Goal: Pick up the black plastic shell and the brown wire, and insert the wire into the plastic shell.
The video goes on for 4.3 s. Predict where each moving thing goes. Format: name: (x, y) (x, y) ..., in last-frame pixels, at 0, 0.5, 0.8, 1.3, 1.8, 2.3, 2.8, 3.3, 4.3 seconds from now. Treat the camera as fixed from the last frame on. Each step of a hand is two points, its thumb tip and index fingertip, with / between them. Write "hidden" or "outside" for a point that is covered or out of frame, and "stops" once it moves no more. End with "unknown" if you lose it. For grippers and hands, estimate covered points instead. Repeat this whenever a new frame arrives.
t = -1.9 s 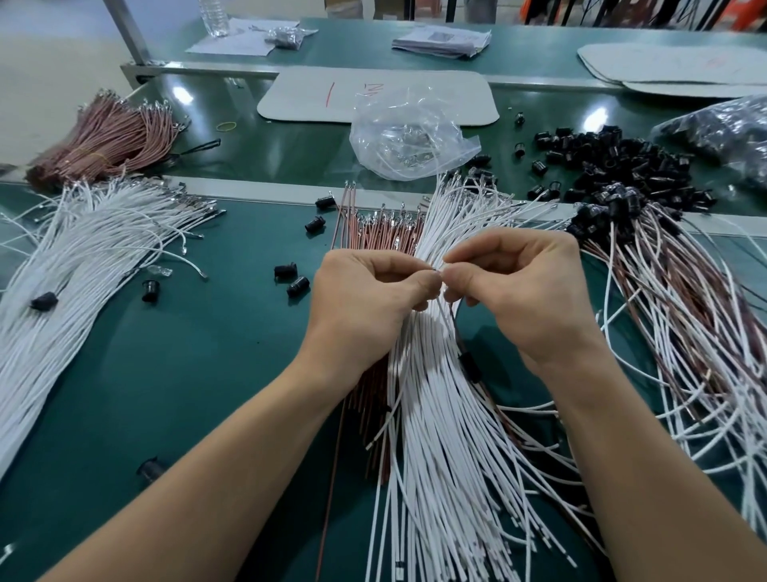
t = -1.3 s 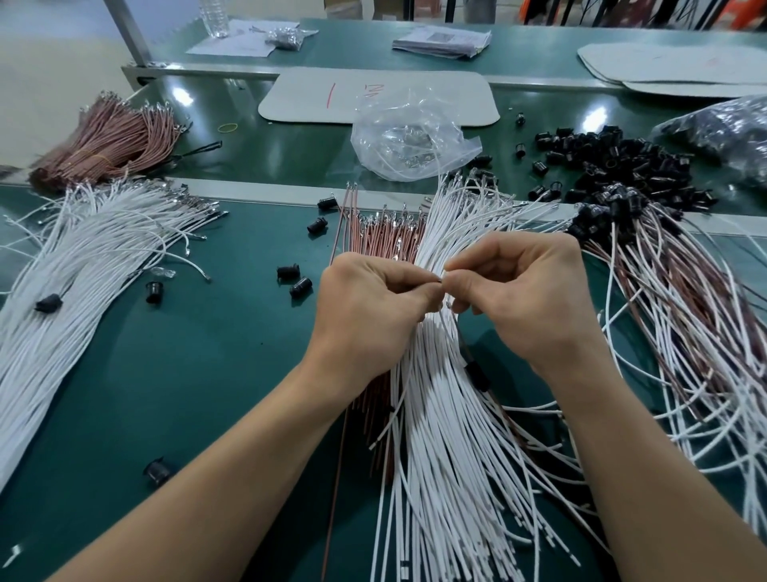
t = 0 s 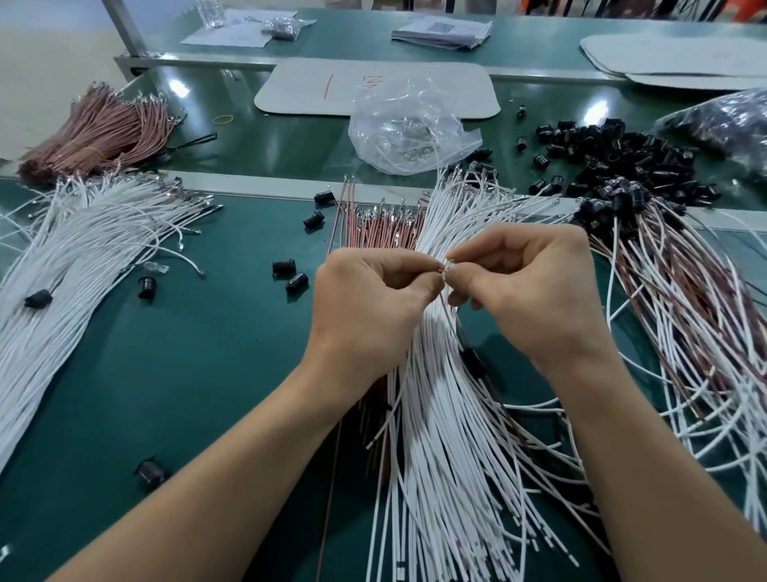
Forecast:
black plastic shell: (472, 362) (474, 367) (474, 367) (482, 374) (477, 373) (477, 369) (493, 355) (492, 364) (481, 368)
white wire: (511, 420) (512, 422) (509, 422) (515, 422) (513, 421) (500, 409) (513, 398) (512, 405) (513, 413)
brown wire: (493, 397) (494, 400) (493, 400) (499, 403) (493, 398) (495, 383) (496, 370) (480, 346) (494, 389)
small clear plastic insert: (445, 269) (441, 277) (443, 273) (441, 277) (438, 273) (429, 271) (431, 267) (444, 273) (442, 273)
left hand: (436, 277)/(440, 264) (438, 283)/(441, 270) (429, 279)/(443, 275) (442, 288)/(447, 278) (446, 286)/(447, 276) (430, 286)/(435, 274) (438, 281)/(439, 272) (454, 280)/(449, 270) (438, 285)/(438, 279)
right hand: (444, 270)/(448, 263) (441, 276)/(445, 270) (446, 275)/(444, 265) (444, 278)/(444, 266) (436, 277)/(439, 259) (437, 318)/(456, 315) (463, 307)/(457, 303) (457, 292)/(442, 290) (444, 288)/(443, 283)

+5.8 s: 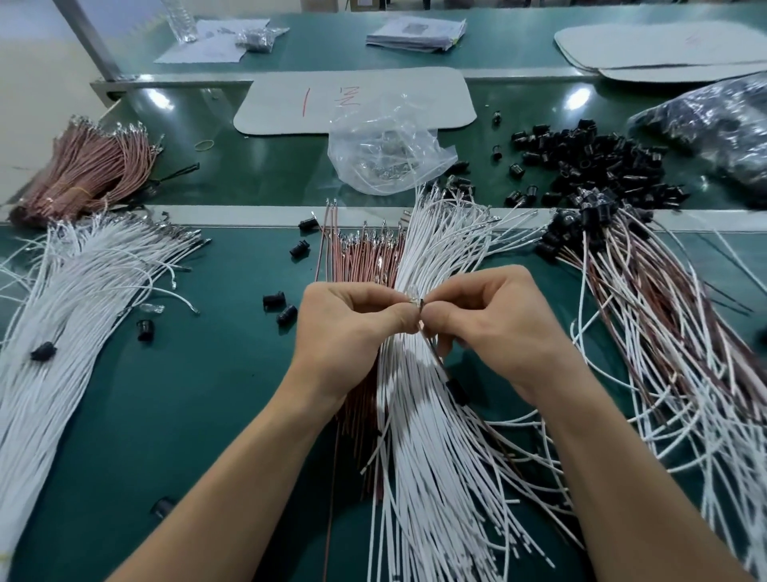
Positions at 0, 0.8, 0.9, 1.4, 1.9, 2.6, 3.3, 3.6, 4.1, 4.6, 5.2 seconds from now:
black plastic shell: (457, 391) (453, 393) (453, 393) (442, 392) (450, 399) (458, 403) (466, 425) (471, 437) (485, 445) (491, 427) (473, 339)
white wire: (491, 432) (492, 442) (493, 442) (482, 439) (491, 449) (500, 456) (506, 473) (510, 482) (517, 494) (519, 480) (494, 435)
brown wire: (470, 412) (468, 418) (469, 418) (431, 367) (440, 375) (448, 382) (454, 400) (456, 408) (472, 413) (480, 396) (485, 281)
small clear plastic insert: (418, 305) (424, 299) (424, 299) (407, 304) (421, 311) (427, 312) (434, 327) (437, 337) (454, 339) (474, 309) (507, 202)
left hand: (420, 313)/(420, 306) (427, 309)/(423, 297) (425, 308)/(423, 296) (408, 315)/(409, 303) (419, 320)/(418, 309) (423, 324)/(425, 315) (429, 345)/(431, 338) (437, 355)/(436, 353) (457, 364)/(459, 361) (473, 332)/(465, 355) (483, 377)/(488, 356)
right hand: (418, 312)/(416, 315) (428, 310)/(423, 303) (430, 308)/(420, 305) (417, 318)/(410, 309) (415, 328)/(418, 312) (425, 328)/(430, 318) (434, 344)/(437, 342) (427, 359)/(442, 351) (450, 365)/(443, 336) (467, 342)/(461, 321) (500, 225)/(500, 221)

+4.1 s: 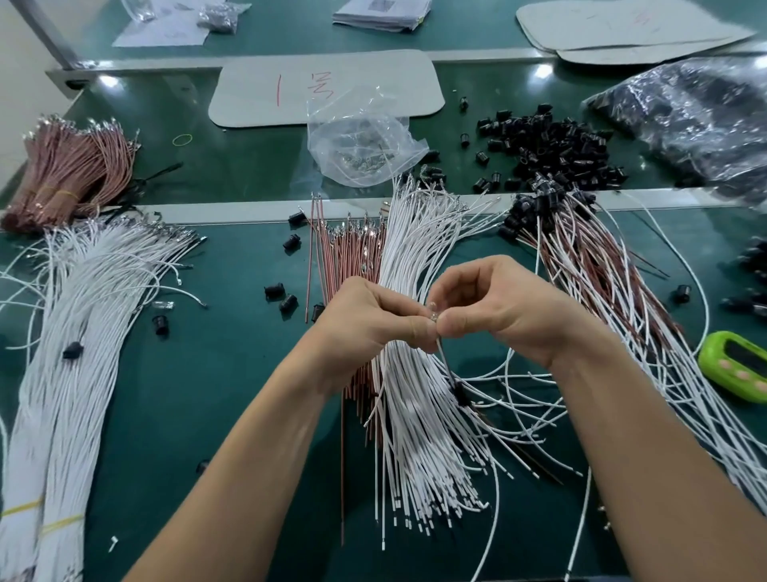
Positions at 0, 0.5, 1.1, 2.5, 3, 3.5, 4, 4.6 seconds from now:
black plastic shell: (460, 394) (464, 380) (449, 314) (447, 303) (473, 299) (481, 306) (474, 312) (471, 317)
white wire: (484, 425) (485, 415) (467, 385) (472, 294) (206, 496) (204, 498) (205, 500) (199, 491)
brown wire: (449, 371) (455, 358) (456, 269) (475, 296) hidden hidden hidden hidden
small clear plastic insert: (434, 316) (448, 292) (470, 207) (519, 273) (504, 285) (507, 296) (496, 307) (483, 315)
left hand: (437, 335)/(438, 332) (448, 309)/(442, 328) (458, 343)/(461, 327) (439, 318)/(454, 323) (463, 310)/(479, 317) (469, 316)/(488, 321) (465, 316)/(487, 312) (463, 326)/(479, 325)
right hand: (431, 336)/(425, 314) (443, 317)/(438, 302) (465, 226)/(465, 221) (501, 282)/(503, 275) (484, 296)/(486, 287) (486, 309)/(492, 293) (502, 290)/(484, 299) (485, 300)/(464, 311)

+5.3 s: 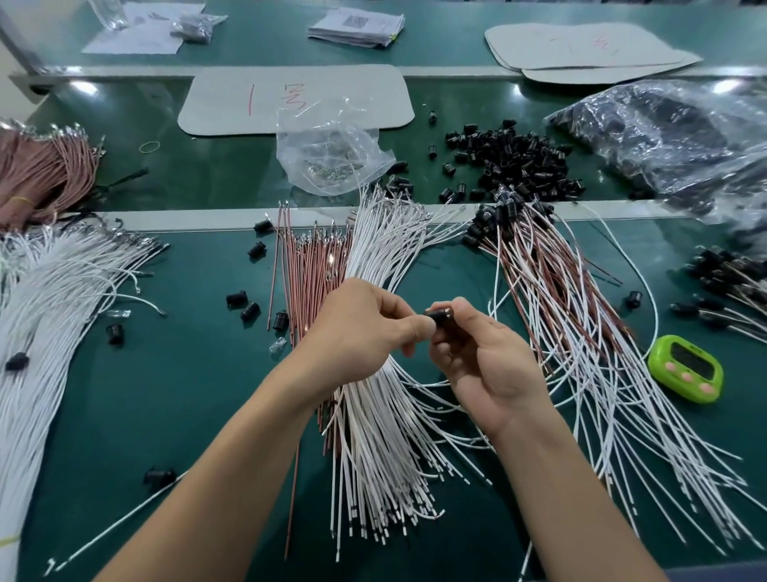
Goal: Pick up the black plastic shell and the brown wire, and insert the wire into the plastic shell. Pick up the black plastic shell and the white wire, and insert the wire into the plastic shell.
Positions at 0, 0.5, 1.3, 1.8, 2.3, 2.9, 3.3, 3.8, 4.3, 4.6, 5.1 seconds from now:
black plastic shell: (440, 317) (443, 322) (507, 227) (540, 180) hidden hidden hidden hidden hidden hidden hidden
white wire: (144, 504) (148, 497) (511, 350) (586, 318) (536, 330) hidden hidden hidden hidden hidden hidden
white wire: hidden hidden hidden hidden hidden hidden (381, 283) (432, 235) (436, 211) (472, 222) (460, 229)
left hand: (434, 319)/(425, 337) (426, 328)/(432, 337) (503, 305)/(498, 351) (595, 363)/(620, 400) (487, 314)/(496, 304) (251, 311)/(244, 257) (304, 296)/(294, 265) (422, 375)/(452, 384) (321, 325)/(325, 325) (277, 336)/(275, 326) (290, 312)/(287, 295)
right hand: (450, 302)/(432, 311) (457, 310)/(433, 324) (542, 247)/(526, 260) (526, 193)/(543, 214) (515, 202)/(527, 207) (351, 309)/(377, 331) (383, 250)/(376, 274) (430, 185)/(410, 195) (391, 285)/(382, 285) (412, 265)/(409, 267) (393, 284)/(390, 286)

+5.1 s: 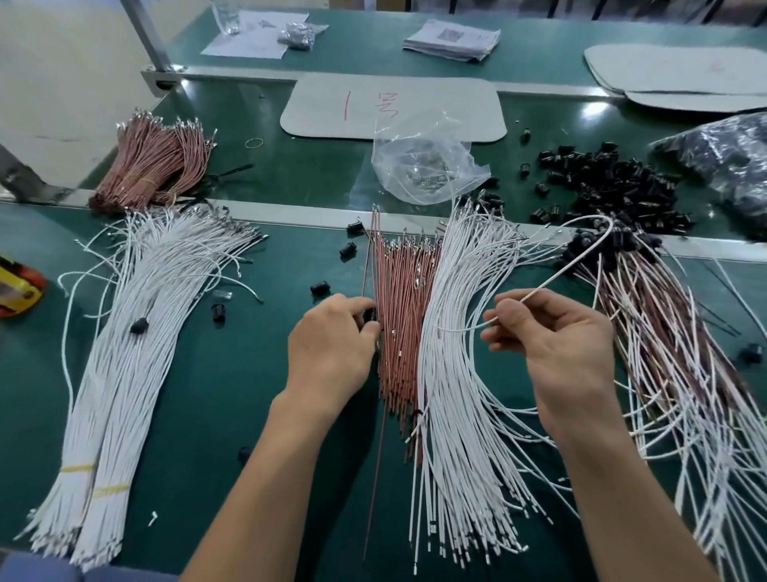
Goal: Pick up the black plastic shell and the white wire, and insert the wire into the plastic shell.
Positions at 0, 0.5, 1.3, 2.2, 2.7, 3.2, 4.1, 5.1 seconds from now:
black plastic shell: (369, 316) (425, 328) (434, 334) (450, 327) (448, 336) (445, 340) (441, 346) (447, 354)
white wire: (584, 254) (604, 260) (616, 261) (617, 293) (604, 290) (582, 266) (576, 291) (569, 284)
left hand: (377, 314)/(374, 296) (434, 343)/(424, 320) (441, 346)/(445, 323) (466, 342)/(460, 323) (463, 343)/(459, 329) (461, 328)/(458, 333) (460, 353)/(457, 328) (460, 355)/(458, 335)
right hand: (497, 301)/(496, 303) (522, 302)/(515, 302) (532, 310)/(524, 308) (482, 326)/(486, 327) (469, 333)/(474, 337) (466, 327)/(471, 341) (470, 342)/(468, 350) (462, 345)/(469, 363)

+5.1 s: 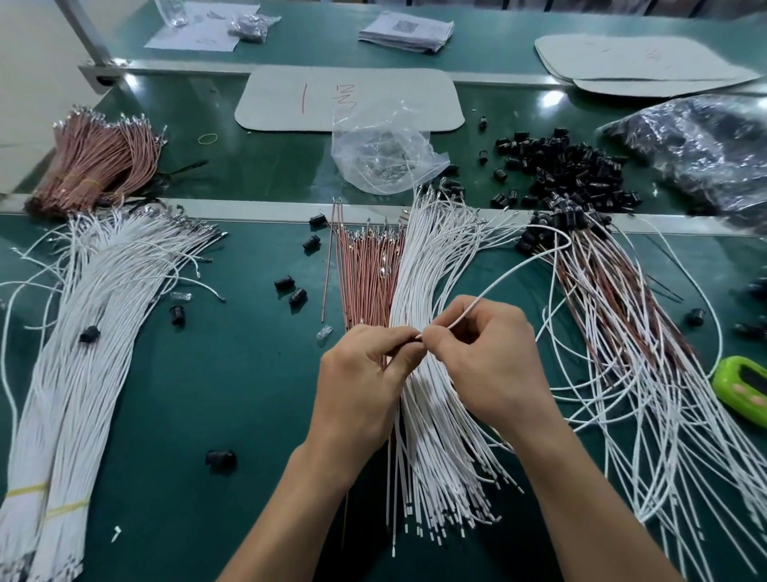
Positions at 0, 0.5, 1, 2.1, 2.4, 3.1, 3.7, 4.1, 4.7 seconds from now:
black plastic shell: (413, 340) (357, 341) (390, 337) (388, 337) (377, 334) (406, 323) (399, 349) (373, 315) (417, 321)
white wire: (525, 262) (563, 276) (570, 279) (569, 294) (576, 277) (596, 302) (580, 300) (581, 292) (603, 292)
left hand: (426, 339)/(423, 320) (390, 323)/(398, 308) (438, 329)/(440, 323) (429, 316)/(429, 314) (437, 338)/(434, 328) (454, 325)/(457, 289) (429, 325)/(437, 331) (403, 311)/(407, 275) (442, 330)/(428, 303)
right hand: (429, 330)/(436, 346) (461, 322)/(462, 327) (468, 328)/(467, 333) (455, 325)/(468, 341) (464, 319)/(473, 337) (481, 305)/(486, 318) (473, 312)/(484, 331) (466, 286)/(471, 305) (488, 296)/(492, 317)

